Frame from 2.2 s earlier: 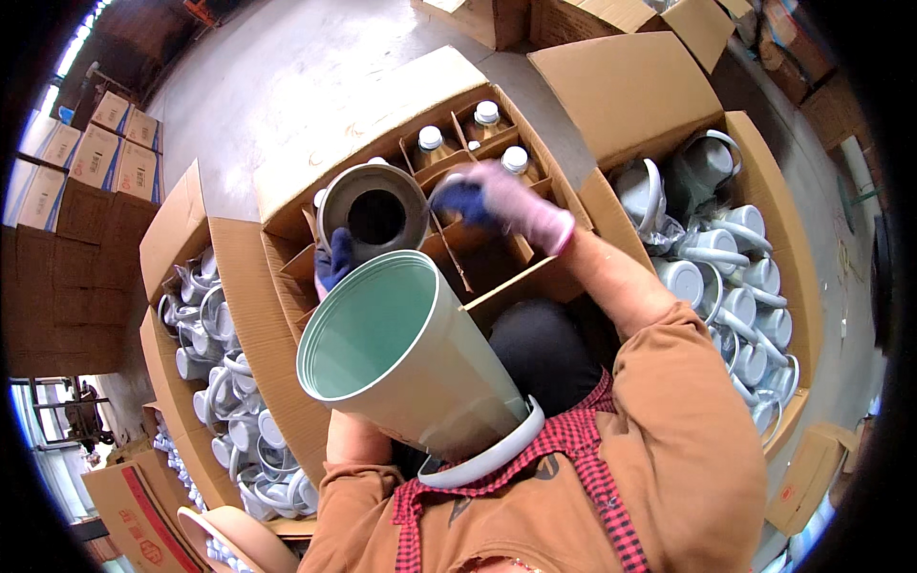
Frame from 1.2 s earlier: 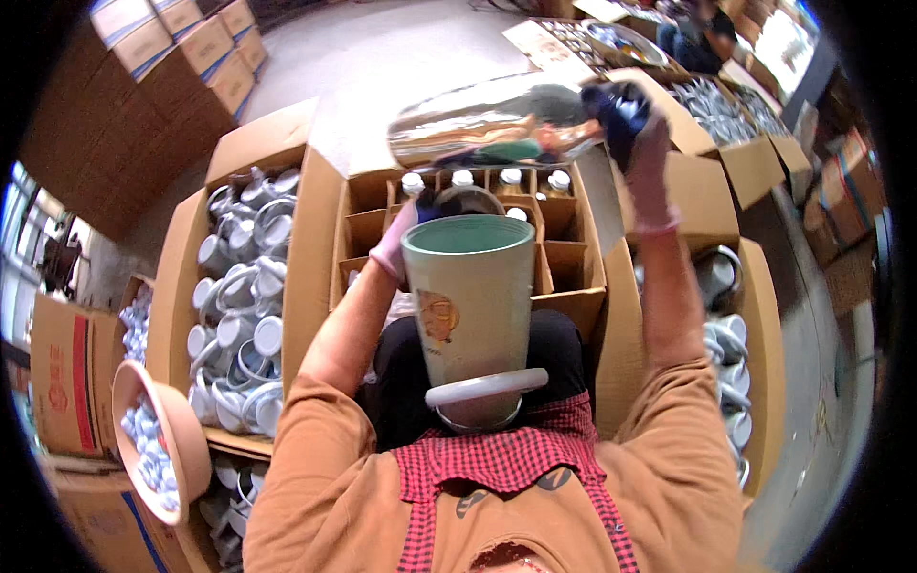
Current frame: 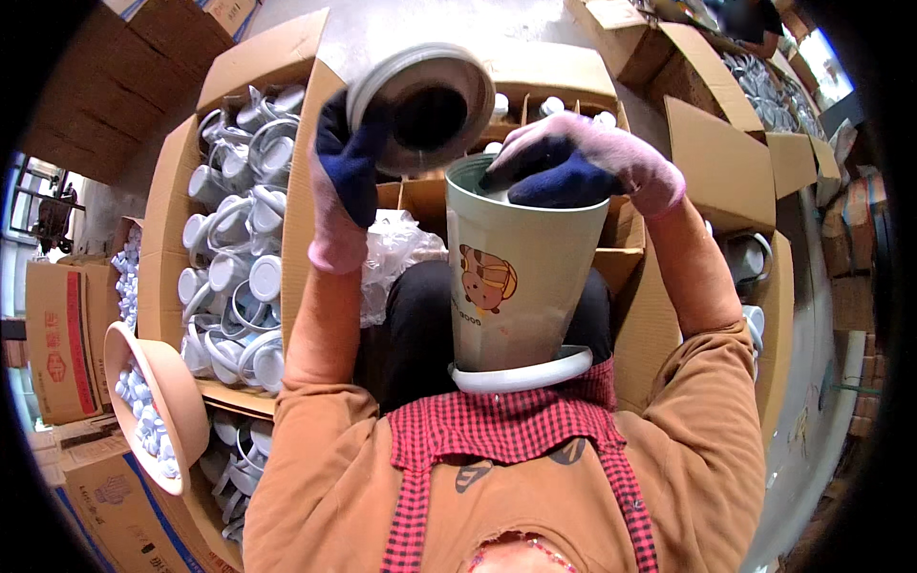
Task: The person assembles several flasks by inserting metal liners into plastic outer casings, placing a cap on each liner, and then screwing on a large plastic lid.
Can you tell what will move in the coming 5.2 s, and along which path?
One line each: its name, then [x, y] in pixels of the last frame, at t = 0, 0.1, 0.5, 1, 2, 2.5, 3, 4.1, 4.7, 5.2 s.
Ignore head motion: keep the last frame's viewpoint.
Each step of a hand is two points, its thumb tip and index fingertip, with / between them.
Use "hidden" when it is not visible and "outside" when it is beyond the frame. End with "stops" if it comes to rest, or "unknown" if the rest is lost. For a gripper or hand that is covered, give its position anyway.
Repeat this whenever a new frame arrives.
green flask casing with capybara picture: [521, 279] [521, 279] [520, 286] [510, 259] [525, 279] [523, 268] [531, 303] [534, 258] [549, 262] [570, 252]
grey threaded plastic lid: [421, 107] [431, 90] [530, 173] [524, 117] [533, 138] [527, 147] [586, 177] [554, 160] [554, 156] [592, 154]
clear plastic bag: [394, 258] [394, 258] [394, 258] [394, 258] [394, 258] [394, 258] [394, 258] [394, 258] [396, 272] [364, 213]
left hand: [383, 112]/[371, 87] [382, 98]/[371, 65] [475, 175]/[503, 152] [472, 99]/[484, 111] [459, 108]/[507, 128] [419, 90]/[505, 97] [545, 177]/[546, 151] [454, 131]/[472, 125] [381, 222]/[375, 199] [299, 170]/[281, 157]
right hand: [517, 186]/[495, 170] [578, 118]/[539, 98] [577, 198]/[536, 141] [548, 102]/[530, 116] [577, 127]/[558, 125] [609, 160]/[546, 132] [634, 123]/[546, 114] [638, 106]/[573, 118] [572, 145]/[567, 140] [611, 136]/[587, 124]

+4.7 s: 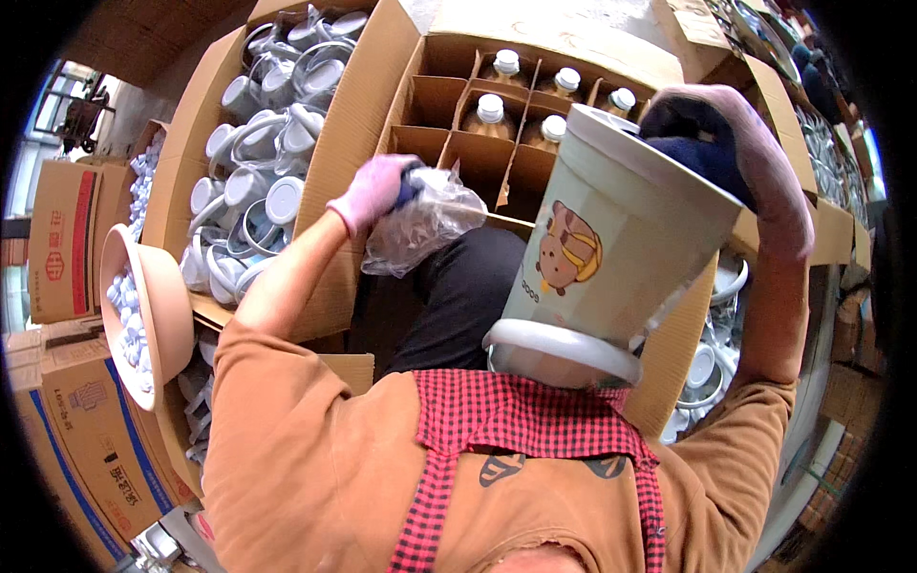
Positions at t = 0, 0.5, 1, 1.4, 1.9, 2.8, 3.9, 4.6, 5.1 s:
green flask casing with capybara picture: [609, 255] [629, 250] [606, 266] [623, 265] [623, 265] [623, 265] [660, 232] [629, 189] [647, 187]
grey threaded plastic lid: [652, 146] [683, 157] [679, 160] [682, 151] [682, 151] [682, 151] hidden hidden hidden
clear plastic bag: [426, 222] [406, 152] [434, 133] [563, 77] [567, 106] [571, 89] [544, 201] [638, 194] [651, 189]
left hand: [422, 166]/[419, 141] [344, 93]/[327, 77] [416, 144]/[422, 141] outside [615, 7]/outside [508, 41]/[525, 36] [481, 211]/[488, 204] [316, 150]/[313, 132] [281, 55]/[283, 45]
right hand: [665, 142]/[656, 134] [698, 145]/[676, 125] [686, 143]/[698, 147] [641, 22]/[609, 13] [727, 104]/[701, 60] [751, 173]/[726, 161] [847, 298]/[849, 257] [850, 162]/[833, 148] [851, 162]/[836, 148]

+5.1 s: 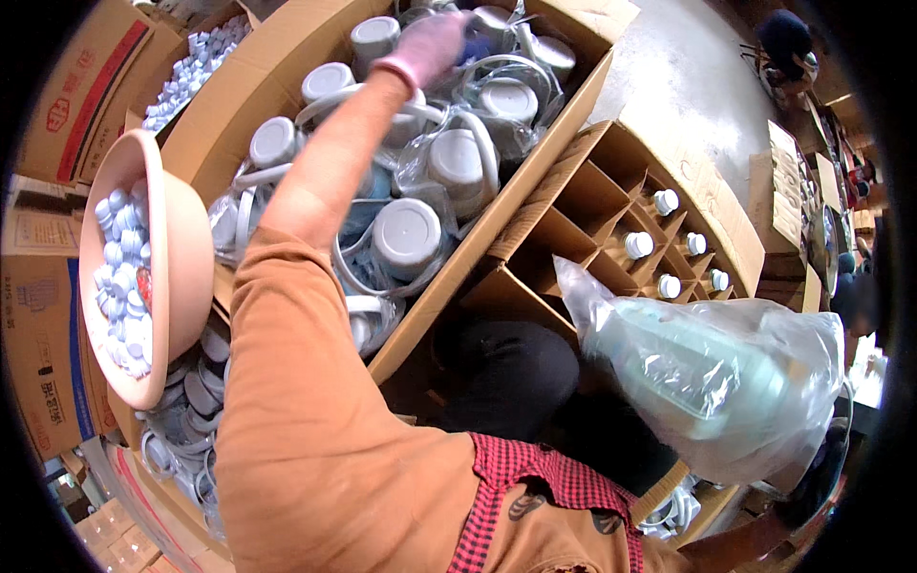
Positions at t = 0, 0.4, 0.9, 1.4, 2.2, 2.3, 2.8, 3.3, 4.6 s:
green flask casing with capybara picture: [709, 380] [702, 393] [767, 386] [587, 80] [497, 86] [492, 84] [489, 79] [477, 115] [520, 74]
clear plastic bag: [709, 380] [696, 387] [719, 347] [512, 82] [477, 99] [475, 97] [469, 92] [475, 124] [519, 81]
green flask with grey cap and handle: [507, 103] [522, 103] [373, 106] [283, 181] [318, 159] [321, 154] [310, 158] [323, 149] [318, 145]
left hand: [478, 38]/[484, 27] [522, 76]/[518, 69] [181, 224]/[196, 187] [219, 363]/[223, 334] [298, 344]/[290, 337] [302, 345]/[294, 336] [295, 346]/[285, 329] [306, 340]/[298, 331] [296, 331]/[279, 313]
right hand: [831, 444]/[829, 427] [818, 469]/[821, 447] unknown

